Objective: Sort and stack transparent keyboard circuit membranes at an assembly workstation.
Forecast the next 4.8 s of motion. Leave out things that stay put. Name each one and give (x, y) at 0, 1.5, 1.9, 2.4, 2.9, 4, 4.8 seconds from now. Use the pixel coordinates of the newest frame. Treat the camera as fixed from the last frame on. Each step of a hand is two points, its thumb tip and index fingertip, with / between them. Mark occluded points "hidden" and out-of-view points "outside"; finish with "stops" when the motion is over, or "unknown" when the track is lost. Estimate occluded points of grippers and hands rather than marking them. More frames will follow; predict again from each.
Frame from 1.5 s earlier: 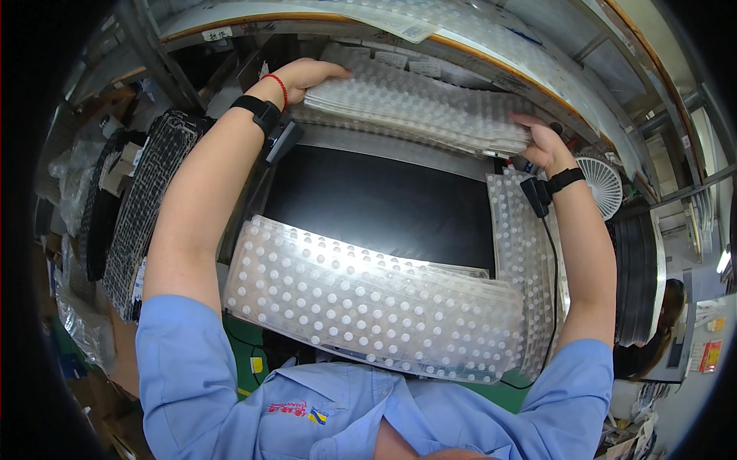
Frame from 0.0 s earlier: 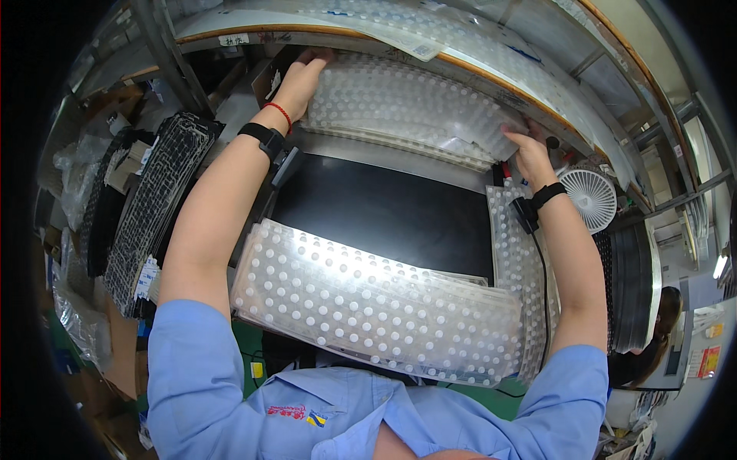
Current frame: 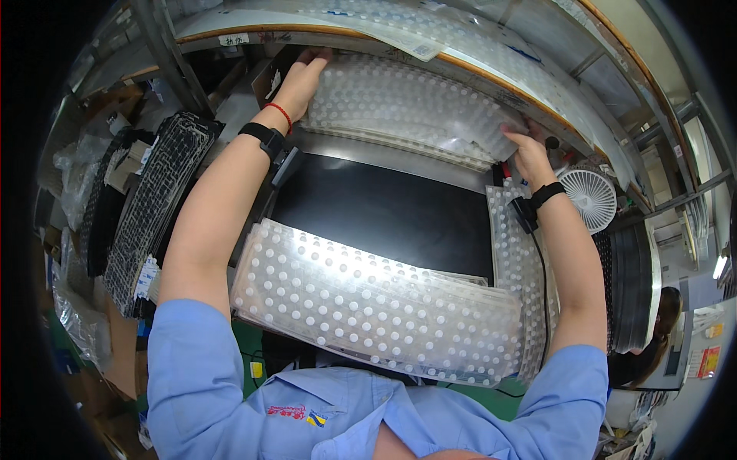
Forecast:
left hand: (329, 54)/(324, 47) (332, 118)/(302, 78) (326, 122)/(299, 86) (324, 109)/(304, 89) (321, 106)/(298, 86) (322, 122)/(301, 109) (323, 121)/(306, 105)
right hand: (506, 130)/(516, 114) (481, 151)/(493, 138) (478, 157)/(489, 147) (479, 150)/(487, 148) (487, 128)/(495, 139) (473, 161)/(473, 145) (479, 160)/(489, 150)

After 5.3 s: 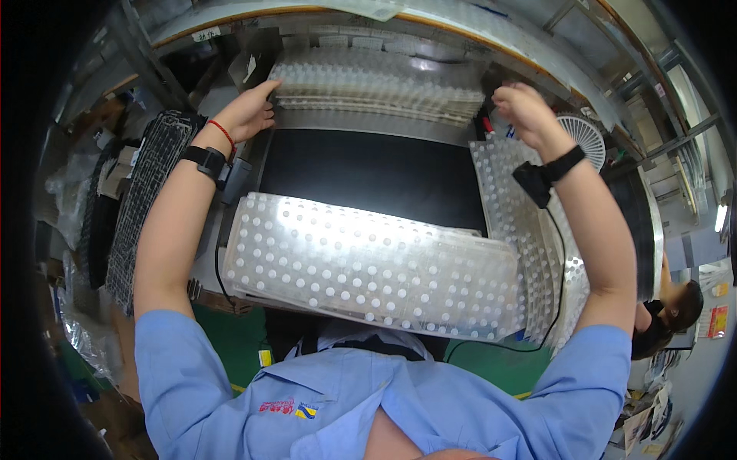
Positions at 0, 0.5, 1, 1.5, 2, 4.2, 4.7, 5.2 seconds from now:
transparent dotted keyboard membrane: (368, 267) (368, 267) (369, 270) (370, 271) (365, 277) (353, 279) (568, 233) (559, 233)
left hand: (279, 78)/(274, 88) (248, 209)/(248, 152) (222, 255)/(219, 237) (198, 243)/(203, 228) (177, 234)/(193, 224) (167, 241)/(175, 226) (215, 234)/(210, 214) (191, 224)/(195, 220)
right hand: (496, 93)/(493, 89) (494, 362)/(497, 258) (496, 318)/(528, 284) (494, 315)/(519, 292) (479, 333)/(493, 317) (495, 327)/(493, 303) (601, 339)/(606, 330) (593, 335)/(606, 325)

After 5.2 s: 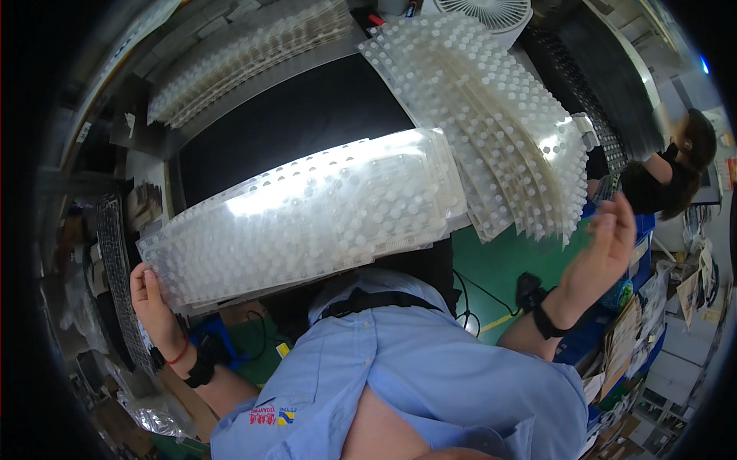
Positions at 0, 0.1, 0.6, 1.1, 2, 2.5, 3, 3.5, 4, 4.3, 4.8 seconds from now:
transparent dotted keyboard membrane: (297, 227) (293, 229) (305, 331) (298, 243) (299, 253) (505, 93) (505, 86) stops
transparent dotted keyboard membrane: hidden hidden (307, 218) (307, 218) (307, 218) (307, 218) (290, 239) (295, 233) (294, 208) stops
left hand: (148, 270)/(151, 264) (144, 277)/(147, 271) (124, 334)/(121, 320) (143, 278)/(144, 263) (150, 275)/(148, 257) (177, 273)/(165, 249) (144, 273)/(148, 264) (149, 263)/(153, 251) (150, 256)/(157, 249) stops
right hand: (605, 213)/(618, 195) (540, 213)/(545, 182) (555, 251)/(436, 243) (431, 201)/(438, 163) (430, 235)/(428, 190) (613, 206)/(615, 192) (621, 211)/(623, 193) (441, 190)/(439, 198) (424, 143)/(421, 153) (419, 138)/(416, 149) (411, 142)/(411, 151)

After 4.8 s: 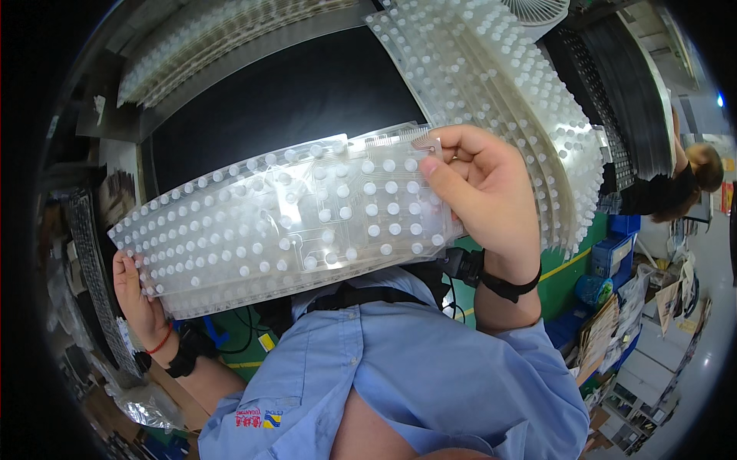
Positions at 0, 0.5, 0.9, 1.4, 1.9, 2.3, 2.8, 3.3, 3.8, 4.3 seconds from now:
transparent dotted keyboard membrane: (276, 219) (278, 220) (279, 221) (278, 225) (421, 83) (536, 101) (538, 89) stops
transparent dotted keyboard membrane: hidden hidden hidden hidden (300, 227) (284, 228) (295, 238) (230, 304) (239, 295) (307, 382)
left hand: (126, 257)/(132, 247) (126, 259)/(132, 249) (127, 260)/(134, 250) (126, 261)/(131, 250) (149, 278)/(139, 240) (136, 266)/(134, 248) (112, 288)/(110, 272) (115, 294)/(108, 287) (107, 279)/(111, 265) (101, 335)/(106, 337)
right hand: (428, 150)/(426, 160) (425, 149)/(420, 137) (425, 162)/(440, 106) (429, 176)/(442, 118) (599, 202)/(602, 180) (625, 224)/(628, 211) (475, 259)/(471, 194) (417, 313)/(391, 259) (391, 304)/(392, 288) (466, 330)/(456, 327)

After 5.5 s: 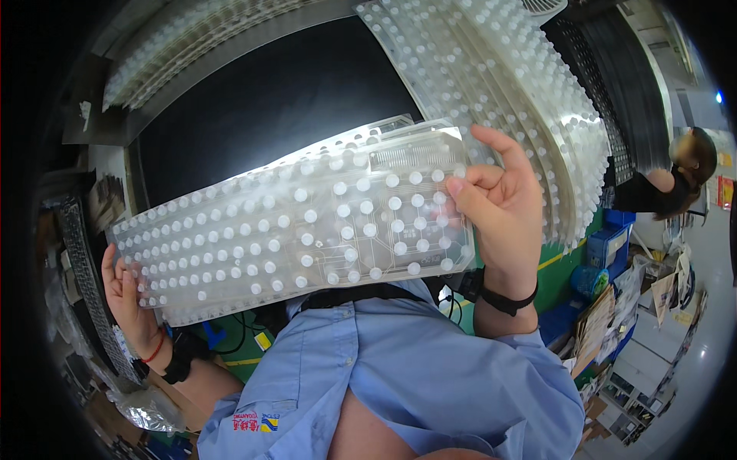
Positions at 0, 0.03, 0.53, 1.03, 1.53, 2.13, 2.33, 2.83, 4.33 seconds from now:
transparent dotted keyboard membrane: (288, 233) (288, 233) (289, 232) (320, 229) (543, 92) (541, 75) stops
transparent dotted keyboard membrane: (293, 224) (293, 224) (293, 224) (293, 224) (293, 224) (291, 224) (291, 224) (287, 242) (291, 224)
left hand: (129, 269)/(116, 243) (129, 269)/(116, 243) (136, 276)/(130, 251) (123, 276)/(122, 250) (148, 269)/(136, 241) (145, 282)/(128, 251) (146, 285)/(129, 251) (132, 308)/(134, 311) (124, 273)/(126, 250)
right hand: (453, 183)/(472, 133) (452, 182)/(471, 133) (449, 201)/(470, 147) (521, 234)/(519, 201) (629, 217)/(626, 204) (452, 196)/(466, 151) (453, 193)/(470, 151) (461, 188)/(476, 147) (470, 176)/(461, 154)

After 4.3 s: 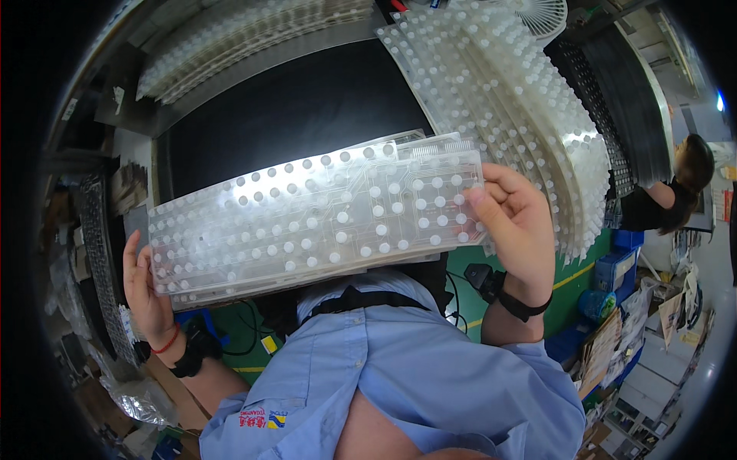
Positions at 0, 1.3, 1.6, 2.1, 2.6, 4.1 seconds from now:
transparent dotted keyboard membrane: (313, 222) (316, 222) (315, 219) (313, 225) (306, 248) (321, 243)
left hand: (140, 257)/(145, 236) (140, 254)/(134, 230) (146, 247)/(136, 226) (149, 263)/(141, 238) (135, 275)/(132, 259) (144, 273)/(143, 257)
right hand: (475, 186)/(468, 167) (471, 169)/(474, 183) (465, 165)/(466, 176) (475, 185)/(475, 192) (466, 171)/(464, 172) (510, 159)/(471, 155)

